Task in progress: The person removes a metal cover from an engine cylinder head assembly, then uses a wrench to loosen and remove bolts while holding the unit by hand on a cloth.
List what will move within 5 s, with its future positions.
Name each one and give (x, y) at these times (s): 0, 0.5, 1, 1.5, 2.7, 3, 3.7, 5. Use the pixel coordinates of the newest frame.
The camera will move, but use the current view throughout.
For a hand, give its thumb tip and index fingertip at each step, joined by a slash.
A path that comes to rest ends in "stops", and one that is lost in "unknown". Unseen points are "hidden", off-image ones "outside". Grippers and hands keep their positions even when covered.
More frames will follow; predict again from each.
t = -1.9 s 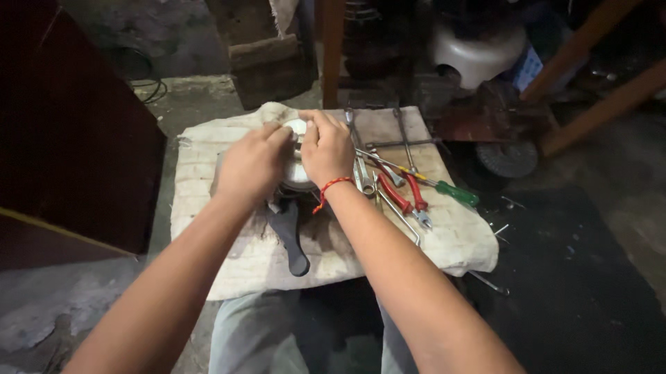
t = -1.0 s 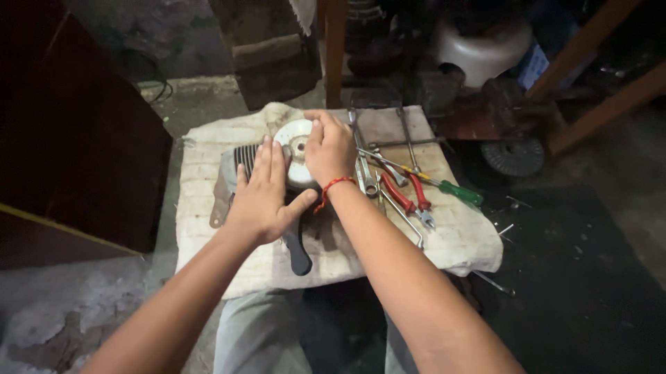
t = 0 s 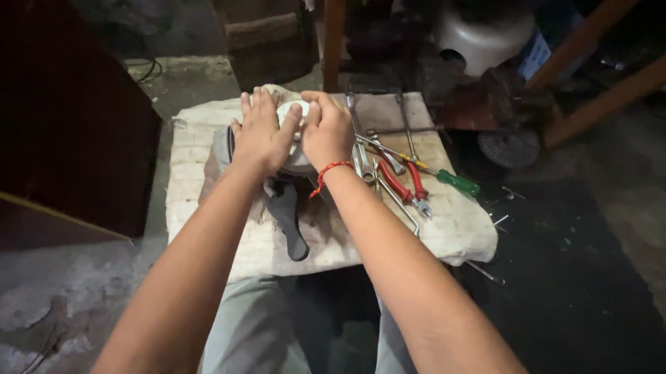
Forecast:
long silver double ring wrench: (358, 144) (358, 144) (358, 144) (358, 144) (380, 148) (405, 185) (378, 231) (380, 200)
green-handled screwdriver: (423, 167) (423, 167) (423, 167) (407, 157) (432, 154) (432, 154) hidden hidden
metal shaft nut: (294, 136) (291, 141) (320, 122) hidden hidden hidden hidden hidden
left hand: (299, 111)/(262, 89) (287, 159)/(283, 143) (321, 127)/(312, 117) (331, 119)/(317, 101) (325, 117)/(314, 98) (328, 123)/(313, 97) (332, 138)/(317, 101) (328, 142)/(316, 104)
right hand: (315, 107)/(306, 100) (311, 104)/(303, 95) (342, 142)/(339, 119) (435, 147)/(425, 144) (396, 180)/(385, 172) (404, 175)/(394, 191) (362, 211)/(364, 223) (363, 193)/(359, 195)

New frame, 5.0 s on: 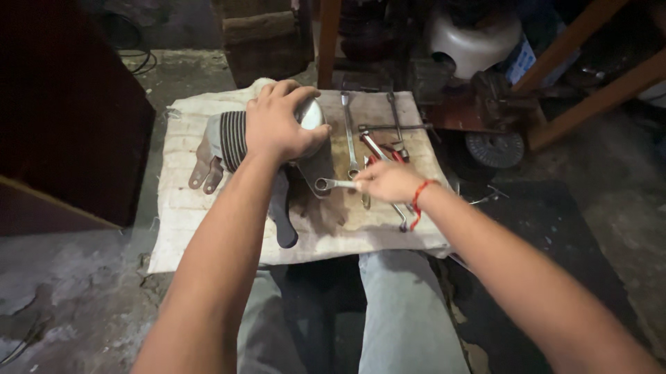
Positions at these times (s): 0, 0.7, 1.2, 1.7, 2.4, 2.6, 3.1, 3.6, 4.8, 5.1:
long silver double ring wrench: (379, 185) (357, 181) (351, 190) (345, 193) (347, 192) (354, 190) (351, 186) (342, 182) stops
left hand: (326, 131)/(315, 93) (325, 125)/(312, 87) (324, 125)/(308, 88) (280, 209)/(263, 197) (307, 192)/(311, 190) (312, 191)/(315, 188) (312, 192)/(326, 186) (315, 186)/(322, 195) (313, 188)/(323, 193) (304, 188)/(333, 179)
right hand: (357, 183)/(353, 186) (316, 189)/(329, 178) (330, 198)/(318, 177) (331, 199)/(311, 188) (323, 196)/(321, 186) (329, 195)/(319, 181) (316, 191)/(325, 181) (327, 195)/(317, 183) (323, 202)/(320, 185) (309, 195)/(325, 188)

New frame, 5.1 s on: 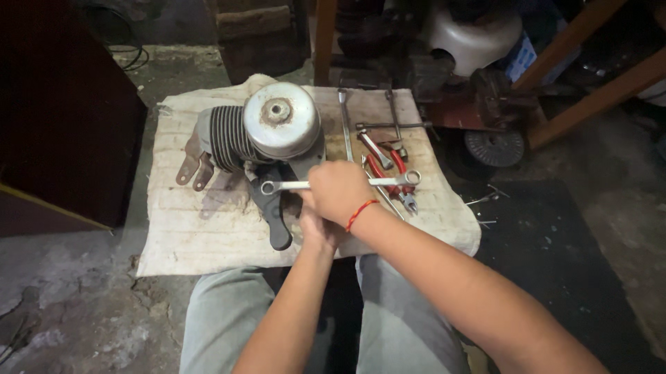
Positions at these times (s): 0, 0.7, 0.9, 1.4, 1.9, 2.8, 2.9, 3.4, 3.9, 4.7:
long silver double ring wrench: (340, 183) (337, 185) (340, 183) (343, 187) (343, 183) (338, 187) (338, 192) (379, 170) (403, 185) (383, 158)
left hand: (302, 186)/(331, 177) (309, 191)/(324, 188) (309, 189)/(322, 185) (313, 192)/(325, 188) (307, 187)/(324, 188) (311, 189)/(324, 192) (310, 184)/(327, 192) (307, 193)/(322, 205) (313, 199)/(316, 198) (305, 149)/(301, 132)
right hand: (306, 193)/(323, 187) (322, 203)/(305, 185) (311, 196)/(319, 185) (323, 196)/(320, 183) (320, 195)/(316, 186) (322, 198)/(316, 196) (324, 204)/(311, 197) (358, 166)/(356, 154) (381, 176)/(382, 167) (370, 153)/(370, 139)

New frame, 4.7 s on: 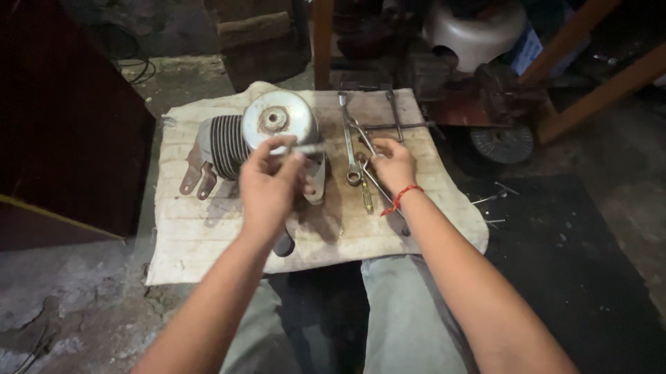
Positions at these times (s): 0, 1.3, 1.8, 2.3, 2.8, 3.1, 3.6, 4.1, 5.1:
long silver double ring wrench: (383, 162) (334, 186) stops
long steel bolt: (298, 150) (323, 115) (312, 110) (319, 113) stops
small dark hex nut: hidden hidden hidden (345, 123) (344, 120) (345, 122) (361, 126) (369, 127) (343, 123)
left hand: (301, 157)/(297, 140) (316, 105)/(312, 107) (312, 103)/(309, 107) (315, 103)/(303, 111) (314, 106)/(301, 111) stops
right hand: (371, 157)/(371, 142) (397, 175)/(388, 166) (384, 139)/(385, 129) (344, 132)/(349, 117) (345, 124)/(345, 118) (351, 123)/(344, 125) (367, 133)/(361, 119) (384, 129)/(381, 131) (351, 126)/(347, 116)

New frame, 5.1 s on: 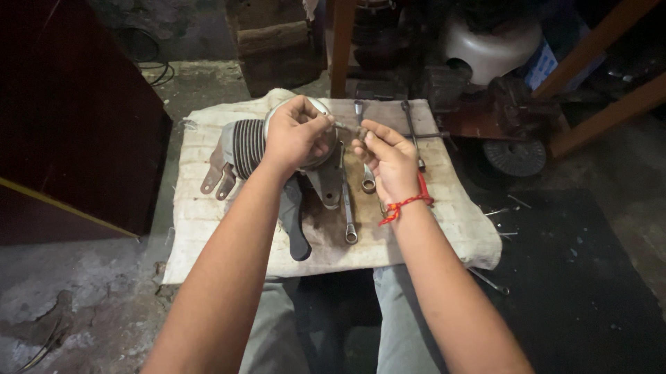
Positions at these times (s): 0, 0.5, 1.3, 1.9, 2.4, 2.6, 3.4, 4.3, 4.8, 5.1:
right hand: (369, 135)/(366, 125) (359, 137)/(361, 120) (363, 128)/(360, 126) (365, 132)/(366, 120) (369, 127)/(362, 126) (357, 136)/(359, 123) (358, 123)/(355, 130) (352, 129)/(355, 134) (343, 138)/(354, 134) (355, 123)/(352, 152)

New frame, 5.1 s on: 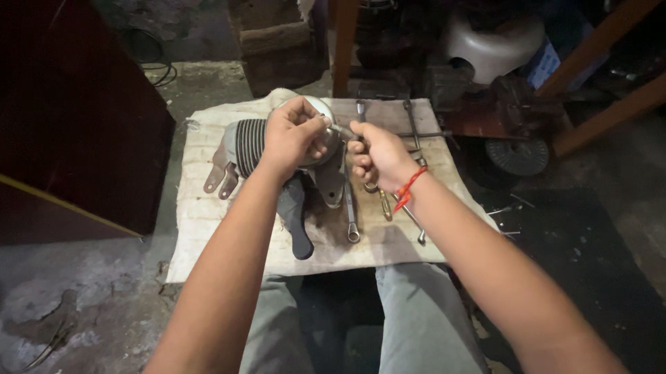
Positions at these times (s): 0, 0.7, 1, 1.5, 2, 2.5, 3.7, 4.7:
small finned engine with round silver cover: (282, 148) (282, 148) (282, 148) (282, 148) (282, 148) (285, 145) (282, 148) (344, 127)
long steel bolt: (340, 129) (341, 131) (402, 134) (444, 172) stops
small dark hex nut: (356, 136) (411, 163) (428, 171) (451, 183) stops
left hand: (327, 118)/(319, 122) (329, 118)/(322, 120) (326, 108)/(324, 109) (326, 108)/(319, 114) (331, 118)/(312, 90) (340, 155)/(304, 83) (223, 160)/(230, 171) (314, 59)/(293, 43)
right hand: (358, 120)/(355, 150) (353, 130)/(357, 153) (416, 137)/(405, 151) (442, 184)/(458, 180) (384, 204)/(390, 192) (380, 210)/(391, 197) (272, 152)/(279, 103) (340, 116)/(388, 104)

